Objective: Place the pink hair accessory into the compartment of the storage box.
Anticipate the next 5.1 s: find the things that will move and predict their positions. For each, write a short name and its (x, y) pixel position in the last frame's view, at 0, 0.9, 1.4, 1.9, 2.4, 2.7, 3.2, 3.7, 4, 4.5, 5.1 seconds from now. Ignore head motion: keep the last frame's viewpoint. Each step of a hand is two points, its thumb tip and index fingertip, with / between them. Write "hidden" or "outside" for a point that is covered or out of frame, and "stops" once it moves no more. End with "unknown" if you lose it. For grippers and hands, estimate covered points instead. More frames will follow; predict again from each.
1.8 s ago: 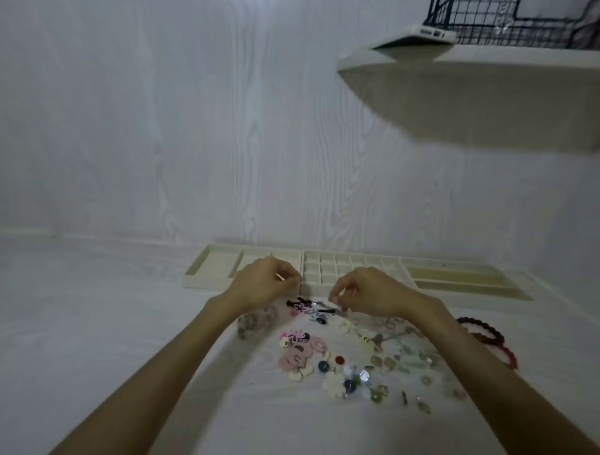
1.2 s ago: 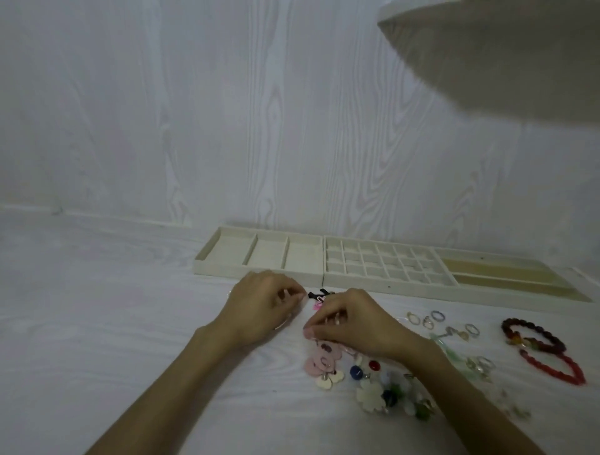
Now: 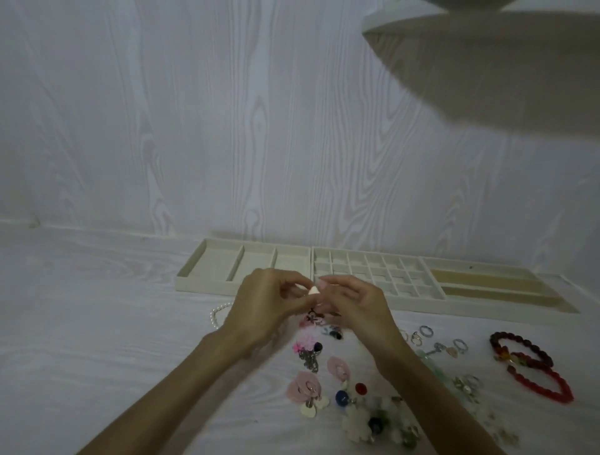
pink ring accessory with cream heart: (316, 292) (327, 252) (322, 255) (323, 257) (323, 257) (323, 257) (323, 257) (323, 257) (323, 257) (323, 257) hidden
pink ring accessory with cream heart: (310, 388) (310, 388) (310, 388) (310, 388) (310, 388) (312, 390) (343, 303) (337, 244) (340, 252) (322, 240) (325, 258)
pink ring accessory with cream heart: (301, 396) (301, 396) (301, 396) (301, 396) (301, 396) (300, 388) (313, 322) (305, 318) (303, 335) stops
left hand: (325, 298)/(321, 290) (325, 251)/(327, 249) (322, 258)/(327, 254) (309, 248)/(318, 242) (324, 336)/(323, 341) (303, 393)/(317, 379) (315, 315)/(317, 315) (306, 302)/(310, 305) (312, 302)/(316, 300) (328, 238)/(327, 243) (324, 252)/(325, 252)
right hand: (319, 282)/(315, 279) (326, 253)/(328, 247) (321, 252)/(323, 249) (333, 241)/(331, 242) (327, 363)/(323, 358) (309, 404)/(303, 382) (342, 293)/(335, 287) (340, 238)/(338, 235) (336, 243)/(335, 237) (325, 231)/(328, 227) (324, 250)/(325, 245)

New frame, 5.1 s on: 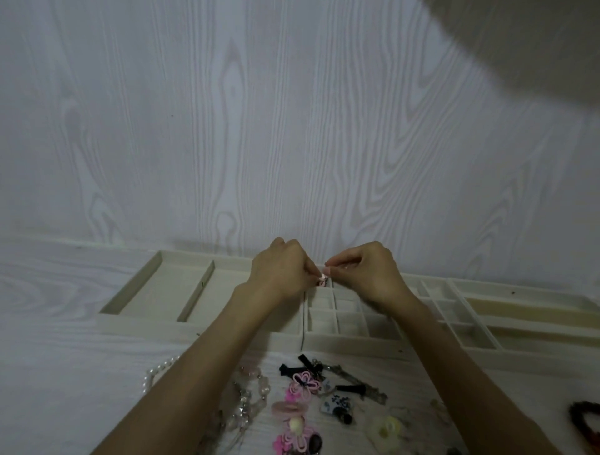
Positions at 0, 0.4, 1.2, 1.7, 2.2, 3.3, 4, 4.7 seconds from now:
left hand: (323, 272)/(323, 271) (299, 259)/(316, 258) (318, 263)/(312, 258) (320, 266)/(314, 258) (320, 267)/(312, 261) (315, 266)/(322, 265) (305, 265)/(315, 264) (284, 372)/(283, 388)
right hand: (323, 269)/(325, 262) (314, 272)/(319, 266) (331, 260)/(321, 258) (350, 270)/(316, 260) (343, 273)/(315, 275) (345, 270)/(315, 257) (346, 267)/(317, 261) (303, 396)/(288, 395)

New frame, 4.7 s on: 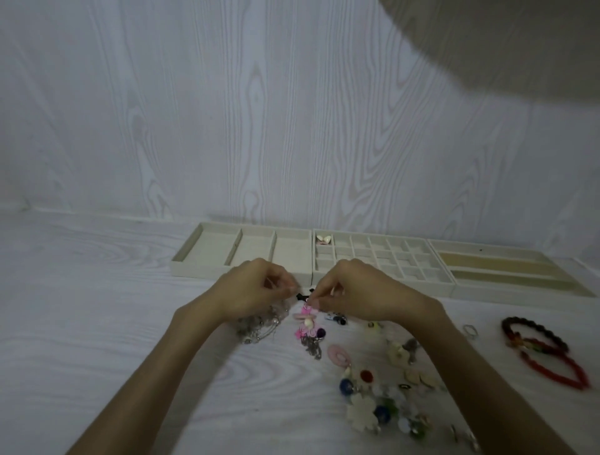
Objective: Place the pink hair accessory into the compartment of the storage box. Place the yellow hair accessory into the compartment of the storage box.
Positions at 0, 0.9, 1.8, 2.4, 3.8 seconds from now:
pink ring accessory with cream heart: (307, 317) (311, 285) (326, 244) (326, 249) (326, 257)
left hand: (300, 290)/(300, 297) (317, 287)/(319, 279) (327, 241)/(322, 238) (326, 245)/(321, 243) (325, 334)/(335, 323)
right hand: (313, 302)/(303, 303) (306, 290)/(314, 276) (335, 243)/(333, 236) (326, 250)/(321, 243) (325, 360)/(331, 345)

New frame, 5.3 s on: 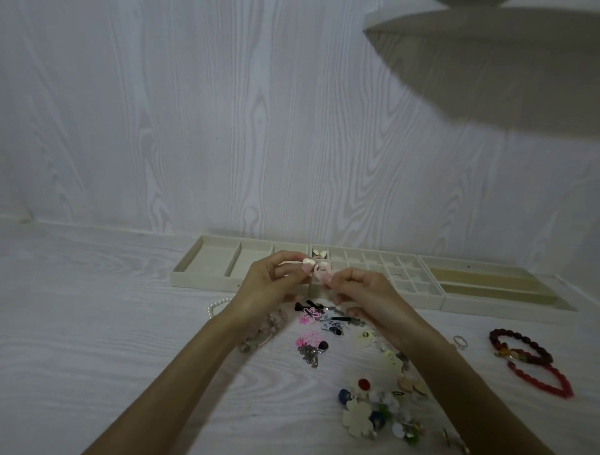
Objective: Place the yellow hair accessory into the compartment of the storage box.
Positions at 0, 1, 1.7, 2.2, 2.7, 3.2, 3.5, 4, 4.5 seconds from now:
left hand: (311, 267)/(314, 261) (316, 253)/(317, 251) (318, 256)/(320, 254) (317, 256)/(321, 253) (301, 242)/(319, 244) (313, 255)/(313, 252) (315, 254)/(318, 254) (305, 252)/(319, 255) (306, 252)/(321, 260)
right hand: (322, 277)/(323, 284) (316, 264)/(315, 260) (314, 264)/(331, 261) (338, 256)/(323, 257) (342, 244)/(322, 251) (345, 258)/(319, 254) (342, 253)/(319, 260) (338, 256)/(312, 265) (343, 248)/(319, 256)

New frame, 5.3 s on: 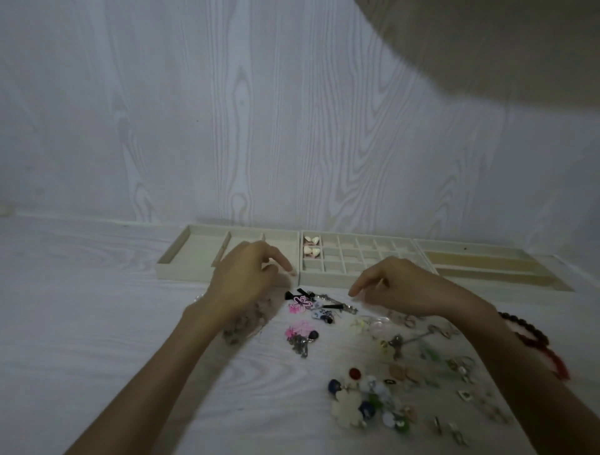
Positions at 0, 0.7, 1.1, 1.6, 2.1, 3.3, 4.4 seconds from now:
yellow flower hair accessory: (359, 326) (336, 296) (329, 220) (321, 245) (311, 264) stops
left hand: (274, 266)/(296, 273) (333, 300)/(332, 289) (323, 221)/(321, 225) (310, 244)/(310, 244) (300, 264)/(305, 254) (316, 244)/(320, 243) (392, 358)/(387, 352)
right hand: (358, 294)/(344, 297) (330, 282)/(338, 295) (332, 223)/(325, 224) (324, 241)/(325, 239) (307, 266)/(308, 262) (356, 256)/(353, 258) (389, 317)/(379, 322)

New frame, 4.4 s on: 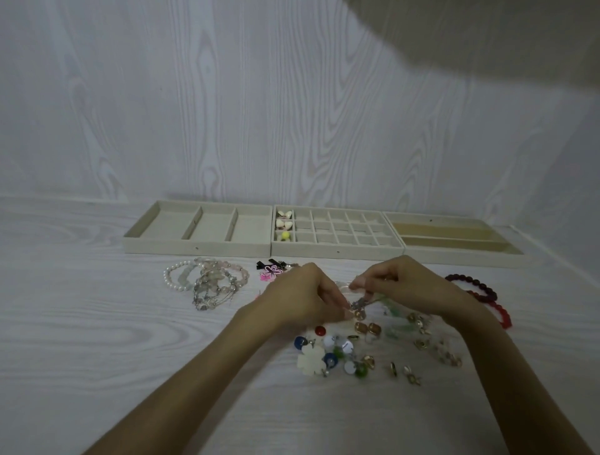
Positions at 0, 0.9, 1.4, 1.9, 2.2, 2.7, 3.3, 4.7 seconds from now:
yellow flower hair accessory: hidden (294, 208) (284, 212) (279, 231) (280, 234) (286, 238) stops
left hand: (356, 315)/(352, 311) (299, 205)/(303, 210) (289, 216)/(283, 210) (257, 217)/(278, 218) (256, 216)/(281, 222) (263, 220)/(282, 226) (274, 232)/(279, 233) (262, 227)/(285, 238)
right hand: (354, 278)/(345, 284) (297, 199)/(298, 197) (287, 204)/(288, 201) (276, 235)/(278, 230) (278, 237)/(279, 231) (284, 230)/(283, 230) (320, 221)/(284, 223) (317, 221)/(291, 226)

